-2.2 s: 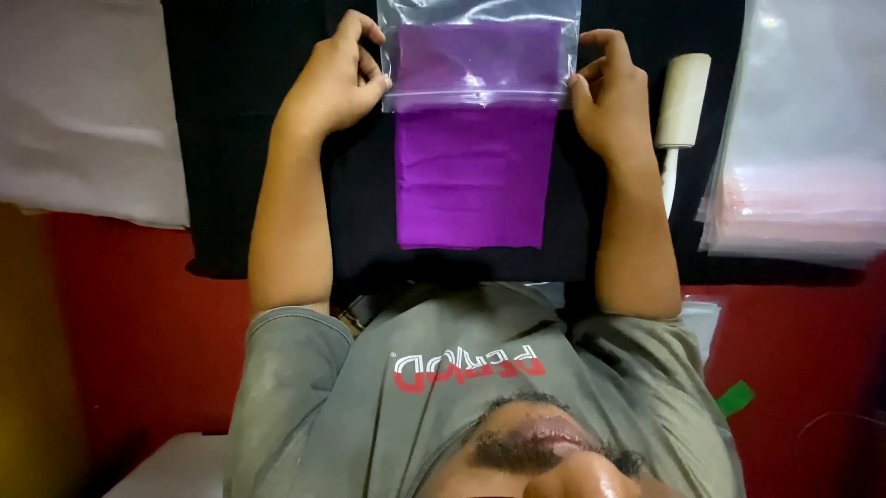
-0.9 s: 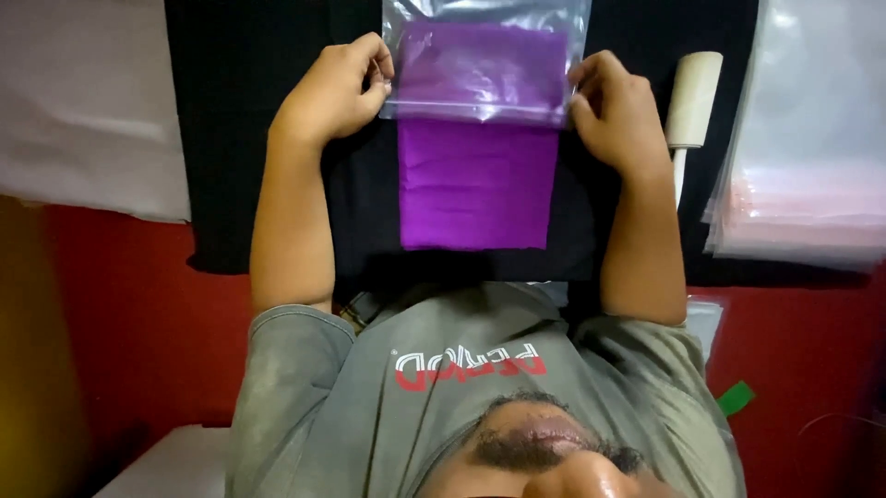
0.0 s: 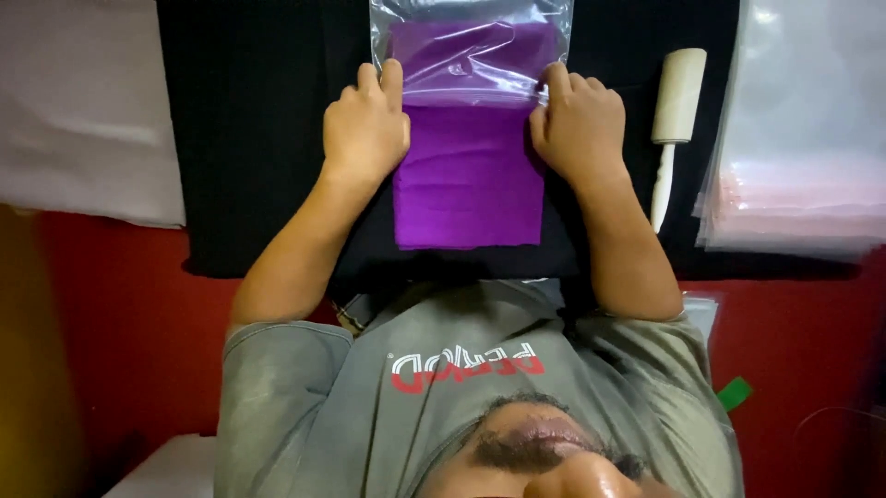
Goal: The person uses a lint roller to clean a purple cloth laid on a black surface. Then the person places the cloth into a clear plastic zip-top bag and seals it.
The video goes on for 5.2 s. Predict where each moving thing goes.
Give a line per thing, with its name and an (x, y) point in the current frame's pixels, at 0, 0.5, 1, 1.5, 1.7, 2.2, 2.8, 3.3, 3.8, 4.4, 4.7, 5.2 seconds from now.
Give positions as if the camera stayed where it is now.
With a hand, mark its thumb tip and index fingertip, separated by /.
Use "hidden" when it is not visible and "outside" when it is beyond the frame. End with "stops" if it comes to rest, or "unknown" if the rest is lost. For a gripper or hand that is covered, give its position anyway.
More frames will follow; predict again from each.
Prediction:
left hand: (395, 111)/(386, 66) (407, 92)/(387, 80) (402, 90)/(386, 83) (403, 90)/(411, 66) (405, 90)/(410, 86) (400, 92)/(408, 75) (406, 89)/(409, 81) (403, 86)/(408, 77) (408, 82)/(411, 59) (407, 87)/(407, 80) (410, 90)/(416, 76) (419, 88)/(415, 88)
right hand: (544, 106)/(553, 86) (544, 99)/(560, 97) (546, 98)/(567, 100) (541, 90)/(541, 83) (549, 94)/(553, 94) (540, 94)/(558, 86) (547, 83)/(542, 90) (528, 74)/(543, 87) (526, 89)/(535, 83) (535, 91)/(540, 95) (537, 97)/(541, 102) (532, 99)/(537, 100)

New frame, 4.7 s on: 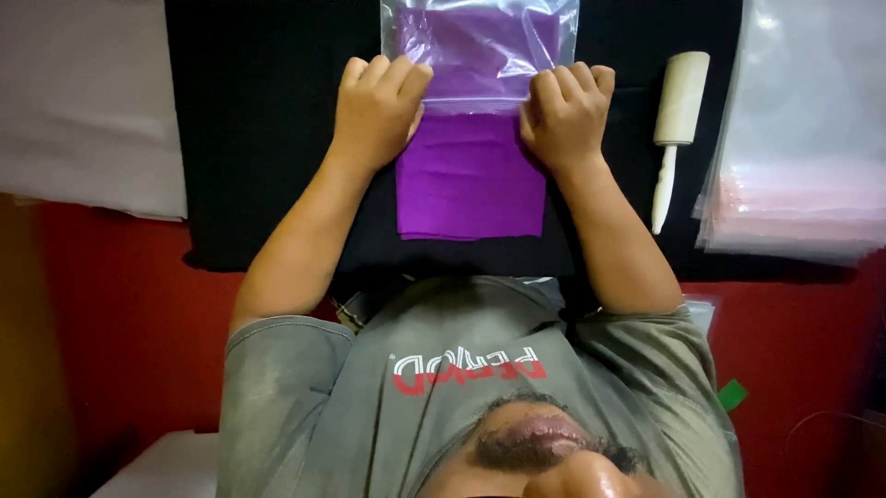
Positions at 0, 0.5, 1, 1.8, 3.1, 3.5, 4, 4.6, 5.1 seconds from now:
folded purple cloth: (472, 123) (473, 121) (473, 118) (477, 107) (474, 133) (474, 133) (476, 134) (478, 114) (479, 104)
clear plastic zip-top bag: (478, 53) (477, 53) (478, 51) (478, 53) (478, 67) (475, 76) (477, 73) (480, 70) (478, 66)
left hand: (415, 88)/(420, 74) (423, 86)/(420, 86) (427, 82)/(435, 74) (454, 92)/(457, 88) (390, 99)/(382, 85) (391, 116)/(387, 105) (473, 136)/(469, 133) (469, 127)/(476, 123) (472, 126)/(471, 127)
right hand: (540, 98)/(544, 102) (535, 100)/(540, 101) (525, 96)/(534, 99) (435, 145)/(463, 78) (569, 125)/(568, 90) (565, 136)/(568, 114) (468, 226)/(455, 202) (438, 156)/(463, 91) (439, 163)/(461, 98)

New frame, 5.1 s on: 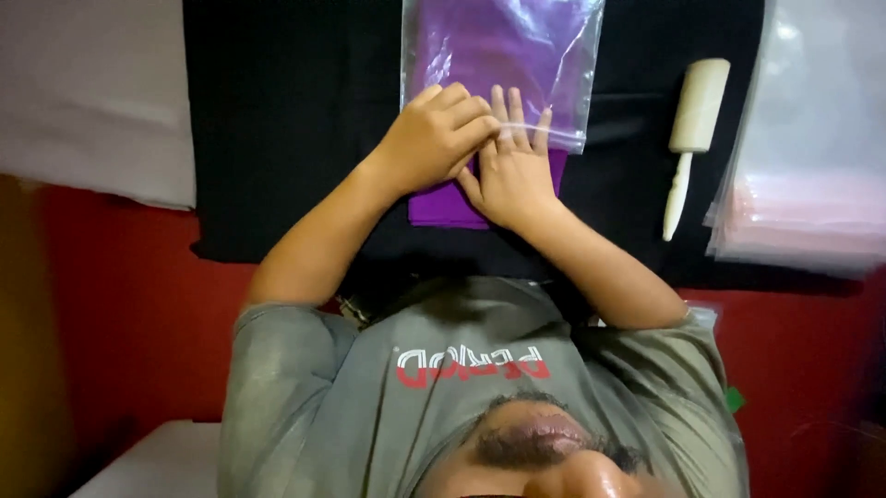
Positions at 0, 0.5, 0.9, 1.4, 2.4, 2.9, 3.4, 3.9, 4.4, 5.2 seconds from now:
folded purple cloth: (494, 107) (495, 98) (497, 87) (493, 71) (499, 46) (500, 39) (500, 46) (500, 51) (498, 58) (497, 73)
clear plastic zip-top bag: (498, 69) (500, 73) (503, 71) (499, 68) (501, 66) (499, 65) (496, 71) (497, 74) (492, 82) (494, 89)
left hand: (490, 130)/(488, 130) (491, 135)/(493, 133) (497, 137)/(495, 135) (497, 135)/(491, 133) (500, 136)/(498, 133) (496, 136)/(495, 134) (427, 87)/(399, 79) (405, 103)/(400, 84) (403, 112)/(402, 105) (459, 171)/(430, 125)
right hand: (453, 165)/(477, 100) (458, 154)/(479, 96) (459, 155)/(475, 90) (464, 141)/(477, 81) (462, 139)/(473, 77) (454, 151)/(471, 82) (534, 157)/(541, 163) (581, 123)/(596, 82) (574, 137)/(598, 96) (575, 142)/(583, 120)

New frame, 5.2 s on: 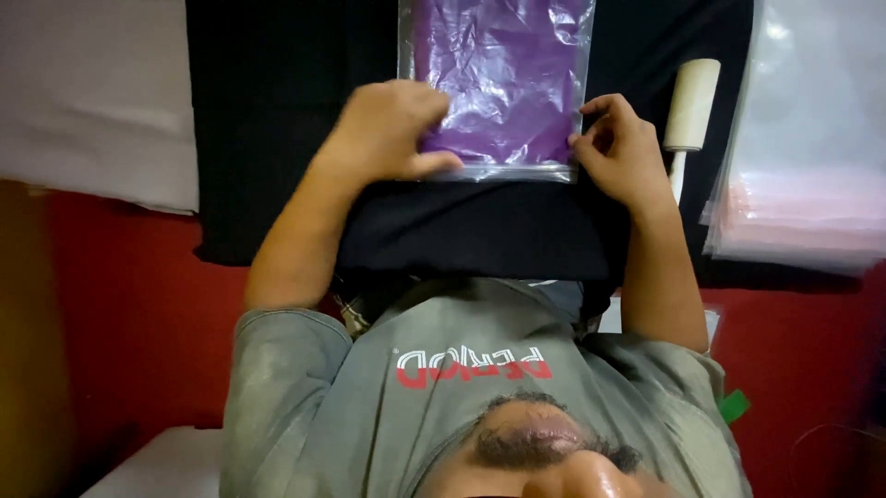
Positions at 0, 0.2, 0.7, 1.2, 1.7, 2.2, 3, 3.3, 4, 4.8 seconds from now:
folded purple cloth: (496, 72) (496, 70) (496, 63) (494, 55) stops
left hand: (459, 169)/(430, 124) (473, 188)/(481, 152) (493, 166)/(482, 163) (492, 170)/(480, 166) (489, 165)/(480, 163) (478, 167)/(481, 160) (501, 162)/(486, 164) (504, 165)/(486, 159) (524, 155)/(512, 165) (528, 149)/(517, 166)
right hand: (575, 139)/(582, 117) (558, 156)/(566, 147) (460, 210)/(481, 156) (462, 194)/(483, 125) (462, 228)/(483, 159) (483, 227)/(491, 210) (529, 177)/(536, 170) (549, 166)/(556, 162) (549, 154)/(555, 161) (544, 154)/(546, 164)

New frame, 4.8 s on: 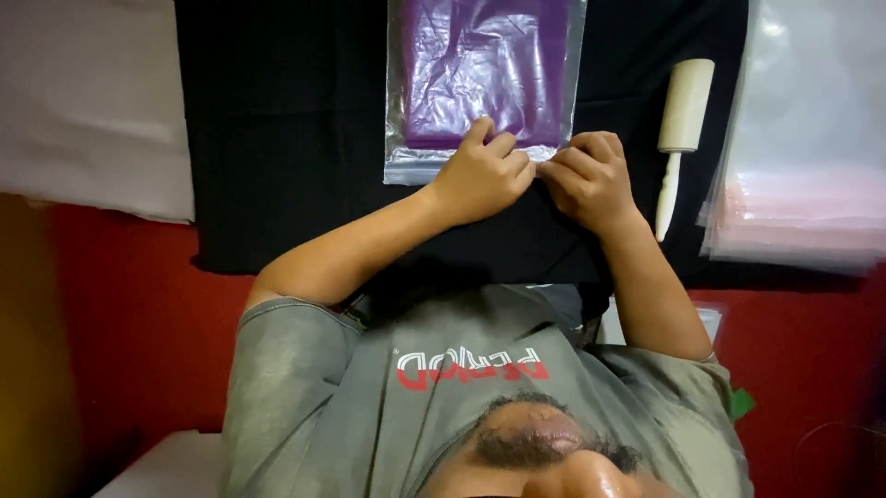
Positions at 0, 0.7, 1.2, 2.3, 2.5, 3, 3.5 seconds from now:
folded purple cloth: (483, 58) (483, 60) (489, 62) (494, 63) (496, 70) (493, 76) (496, 80)
left hand: (523, 156)/(512, 173) (509, 155)/(500, 171) (514, 159)/(503, 176) (498, 152)/(475, 179) (488, 151)/(467, 175) (462, 165)/(443, 180) (436, 163)/(437, 180)
right hand: (539, 161)/(542, 171) (552, 162)/(564, 174) (530, 168)/(538, 172) (506, 169)/(513, 176) (500, 171)/(508, 178) (523, 172)/(536, 186) (520, 173)/(536, 186)

